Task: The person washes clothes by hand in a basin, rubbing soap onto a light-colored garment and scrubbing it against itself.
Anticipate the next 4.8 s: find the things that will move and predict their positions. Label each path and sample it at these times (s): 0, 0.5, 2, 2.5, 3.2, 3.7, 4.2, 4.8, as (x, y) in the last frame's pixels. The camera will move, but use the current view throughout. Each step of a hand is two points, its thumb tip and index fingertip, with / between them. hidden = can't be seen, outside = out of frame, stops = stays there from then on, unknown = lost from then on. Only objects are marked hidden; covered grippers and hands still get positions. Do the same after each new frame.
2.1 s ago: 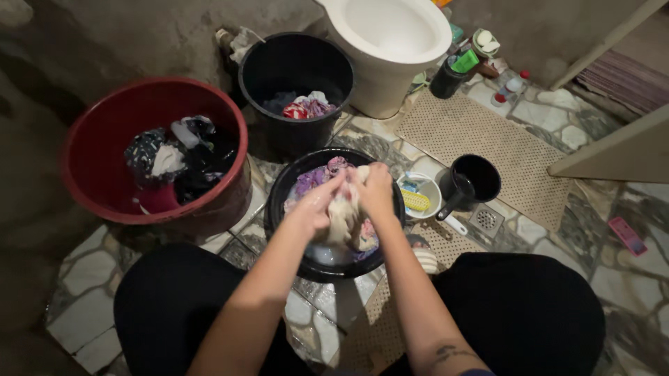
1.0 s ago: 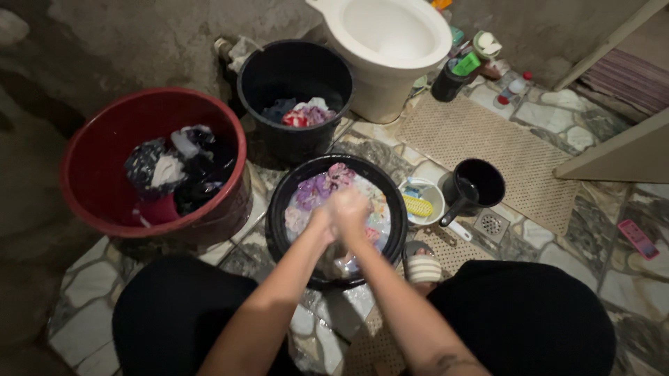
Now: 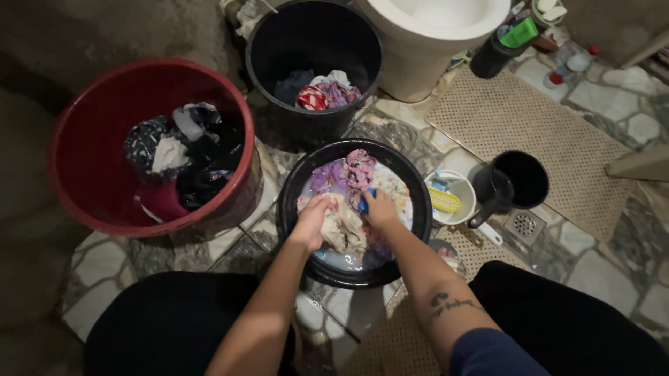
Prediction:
cream printed garment: (342, 227) (366, 209) (359, 185) (373, 172) (328, 200) (336, 230) (331, 233) (338, 212)
blue soap bar: (366, 201) hidden hidden (373, 223) (344, 219) (363, 212) (365, 221) (368, 234)
left hand: (327, 198)/(334, 199) (365, 182)/(374, 177) (354, 179)/(370, 174) (349, 152)/(381, 148) (317, 199)/(324, 210) (329, 224)/(326, 232) (334, 214)/(332, 214) (361, 190)/(360, 190)
right hand: (366, 217)/(362, 193) (361, 196)/(356, 193) (381, 177)/(371, 169) (399, 183)/(377, 171) (342, 197)/(343, 194) (369, 221)/(363, 229) (338, 209)/(335, 198) (353, 208)/(351, 188)

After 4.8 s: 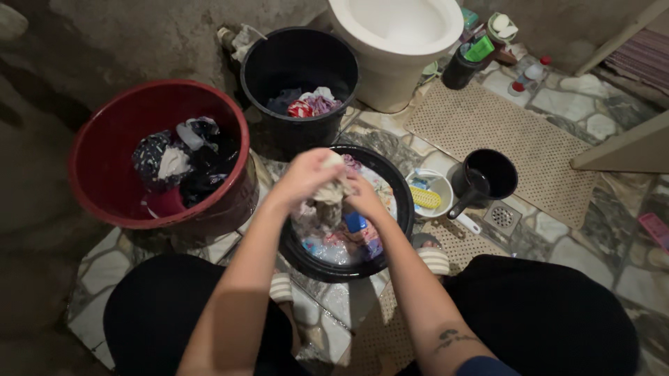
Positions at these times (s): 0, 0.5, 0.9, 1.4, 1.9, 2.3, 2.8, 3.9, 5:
cream printed garment: (325, 196) (336, 206) (341, 203) (340, 198) (342, 194) (340, 213) (355, 196) (355, 194) (348, 213)
left hand: (341, 168)/(341, 169) (339, 178)/(340, 185) (338, 184)/(341, 189) (343, 198)/(344, 162) (336, 164)/(333, 168) (343, 159)/(358, 163) (350, 223)/(347, 203) (352, 179)/(354, 179) (334, 234)/(343, 234)
right hand: (340, 198)/(338, 181) (341, 175)/(342, 177) (346, 172)/(358, 181) (369, 178)/(349, 160) (363, 172)/(358, 163) (332, 171)/(337, 181) (372, 141)/(368, 147) (353, 174)/(358, 169) (365, 151)/(367, 162)

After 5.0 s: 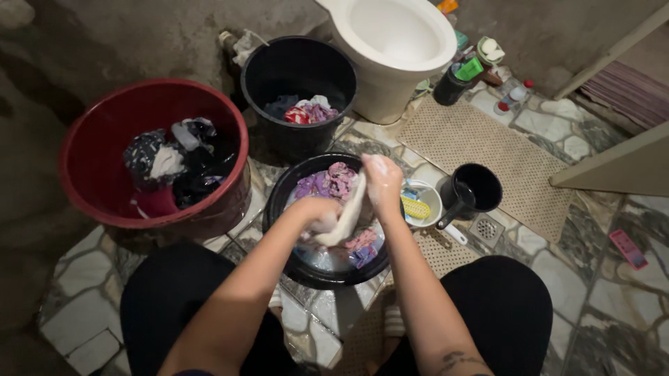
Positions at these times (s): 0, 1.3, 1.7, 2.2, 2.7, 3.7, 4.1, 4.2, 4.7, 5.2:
cream printed garment: (346, 217) (326, 211) (339, 185) (360, 185) (336, 179) (342, 167) (329, 167) (324, 167) (337, 214) (351, 188)
left hand: (331, 238)/(339, 237) (345, 185)/(351, 191) (334, 145)/(344, 152) (341, 181)/(340, 179) (316, 143)/(326, 146) (347, 157)/(352, 139) (307, 146)/(311, 133) (291, 137)/(297, 126) (349, 187)/(356, 194) (371, 184)/(367, 188)
right hand: (367, 158)/(368, 169) (337, 186)/(340, 191) (347, 200)/(343, 188) (394, 154)/(392, 154) (377, 173)/(373, 167) (346, 195)/(361, 176) (379, 187)/(377, 194) (386, 181)/(381, 190) (347, 181)/(346, 186) (344, 200)/(350, 173)

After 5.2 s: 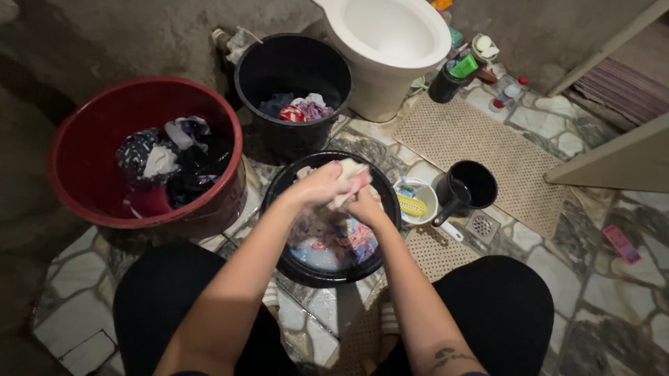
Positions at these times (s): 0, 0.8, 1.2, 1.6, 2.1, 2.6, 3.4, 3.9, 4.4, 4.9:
cream printed garment: (345, 188) (328, 201) (332, 202) (329, 218) (323, 219) (354, 180) (326, 203) (356, 183) (339, 192) (336, 179)
left hand: (363, 183)/(360, 187) (333, 191)/(340, 196) (319, 193)/(311, 193) (313, 208)/(308, 207) (310, 225)/(306, 217) (322, 178)/(329, 169) (338, 176)/(345, 183) (339, 210)/(325, 203) (345, 163)/(350, 160) (309, 157)/(325, 167)
right hand: (339, 200)/(344, 173) (339, 186)/(336, 185) (365, 162)/(364, 178) (330, 216)/(336, 213) (316, 222)/(318, 222) (402, 134)/(396, 121) (332, 178)/(335, 175) (393, 134)/(393, 138) (362, 191)/(375, 154) (366, 172)/(354, 155)

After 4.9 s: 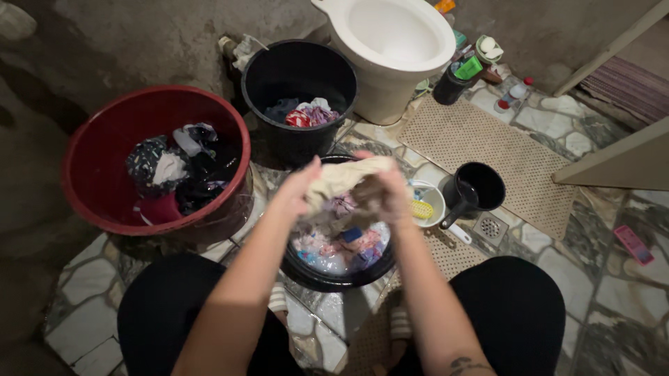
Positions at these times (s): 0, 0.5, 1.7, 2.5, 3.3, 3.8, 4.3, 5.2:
cream printed garment: (345, 183) (345, 223) (354, 203) (341, 203) (354, 221) (344, 208) (355, 200) (353, 224)
left hand: (318, 161)/(333, 171) (348, 187)/(355, 192) (338, 170)/(335, 166) (332, 154)/(335, 167) (355, 187)/(364, 201) (350, 172)/(350, 173) (344, 160)/(343, 176) (359, 196)/(368, 205)
right hand: (376, 177)/(363, 160) (354, 188)/(358, 185) (440, 141)/(428, 162) (384, 172)/(380, 181) (361, 182)/(363, 185) (374, 179)/(370, 179) (387, 159)/(379, 160) (359, 184)/(357, 189)

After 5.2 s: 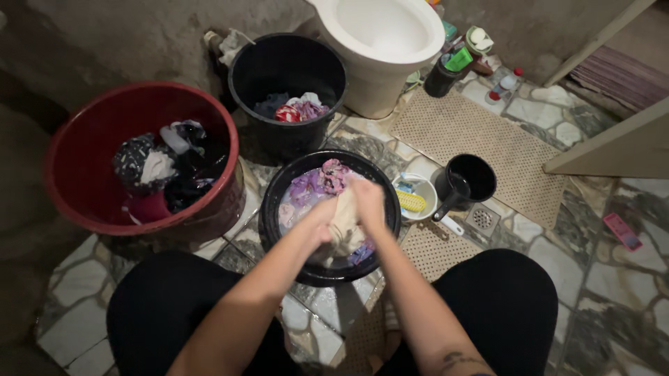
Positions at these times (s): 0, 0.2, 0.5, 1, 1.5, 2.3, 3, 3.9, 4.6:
cream printed garment: (346, 219) (351, 196) (346, 207) (336, 219) (335, 216) (313, 205) (318, 203) (320, 184) (325, 245)
blue soap bar: (344, 214) (344, 214) (344, 214) (344, 214) (344, 214) (344, 214) (342, 211) (322, 253) (327, 190)
left hand: (351, 190)/(360, 200) (329, 164)/(344, 172) (341, 167)/(339, 171) (342, 175)/(336, 178) (336, 173)/(339, 177) (291, 177)/(315, 184) (290, 167)/(329, 185) (304, 159)/(330, 157) (323, 183)/(338, 187)
right hand: (351, 178)/(349, 183) (390, 156)/(370, 160) (363, 171)/(352, 160) (345, 168)/(341, 171) (348, 168)/(341, 172) (308, 231)/(303, 234) (335, 235)/(337, 217) (318, 263)/(322, 246) (322, 191)/(326, 181)

